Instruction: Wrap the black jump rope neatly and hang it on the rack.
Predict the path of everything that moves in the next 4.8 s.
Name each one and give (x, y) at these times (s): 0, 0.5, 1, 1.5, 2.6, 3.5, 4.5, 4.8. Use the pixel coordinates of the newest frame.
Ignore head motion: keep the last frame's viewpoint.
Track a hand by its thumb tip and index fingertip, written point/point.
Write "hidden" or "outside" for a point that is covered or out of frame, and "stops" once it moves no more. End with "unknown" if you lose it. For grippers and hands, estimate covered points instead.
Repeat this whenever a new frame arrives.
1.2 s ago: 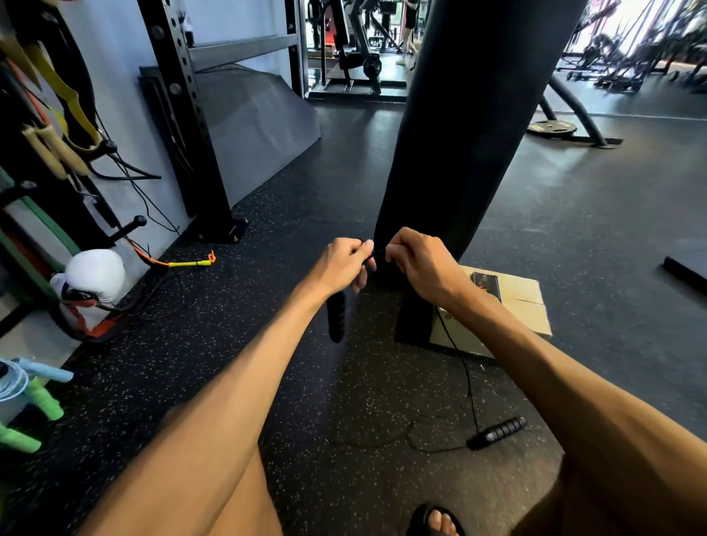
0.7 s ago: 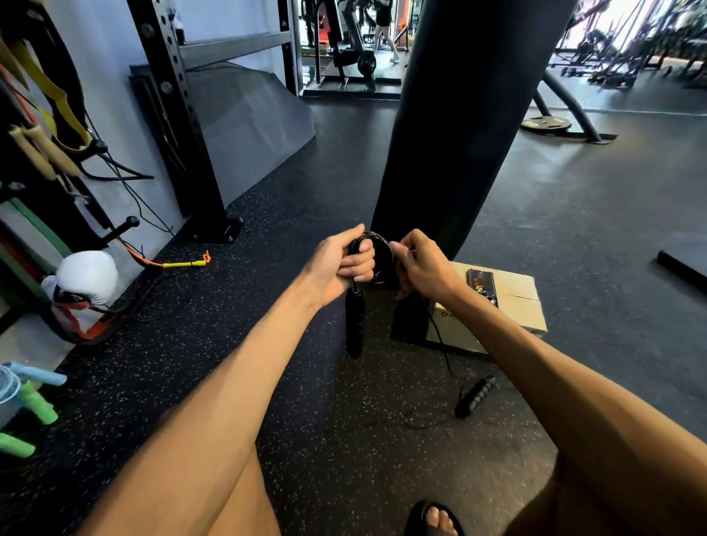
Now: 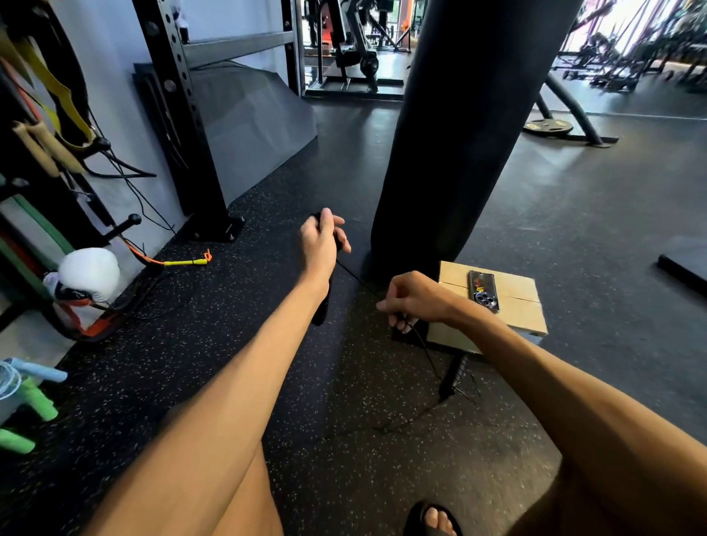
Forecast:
black jump rope: (347, 270) (367, 273) (370, 251) (346, 270) (361, 246) (363, 290) (356, 247) (344, 250)
left hand: (324, 213)/(341, 227) (372, 248)/(373, 277) (353, 219)/(361, 238) (325, 214)/(340, 228) (347, 212)/(351, 235) (373, 264)/(366, 292) (345, 215)/(338, 236) (319, 213)/(335, 224)
right hand: (381, 303)/(388, 308) (389, 244)/(391, 262) (394, 259)/(397, 265) (380, 304)/(386, 307) (386, 277)/(394, 284) (374, 262)/(382, 270) (376, 291)/(388, 291) (367, 308)/(375, 305)

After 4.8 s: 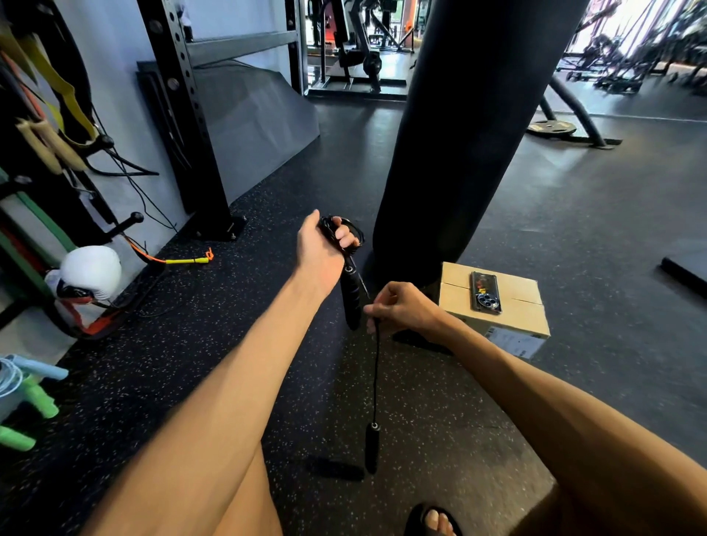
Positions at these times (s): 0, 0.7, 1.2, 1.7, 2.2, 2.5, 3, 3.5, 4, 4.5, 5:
black jump rope: (347, 250) (333, 241) (371, 287) (356, 245) (354, 255) (356, 303) (322, 289) (219, 255) (125, 292) (15, 365) outside
left hand: (322, 213)/(338, 224) (354, 241)/(344, 255) (383, 249)/(365, 278) (344, 213)/(367, 229) (375, 254)/(356, 273) (371, 260)/(362, 289) (324, 233)/(318, 278) (204, 215)/(206, 239) (114, 285)/(106, 279) outside outside
right hand: (369, 308)/(377, 305) (383, 298)/(387, 300) (385, 253)/(398, 264) (388, 303)/(393, 302) (379, 286)/(382, 292) (368, 271)/(381, 272) (328, 271)/(326, 270) (219, 240)/(222, 243) (129, 280)/(130, 278) (17, 350)/(23, 345) (2, 350)/(6, 352)

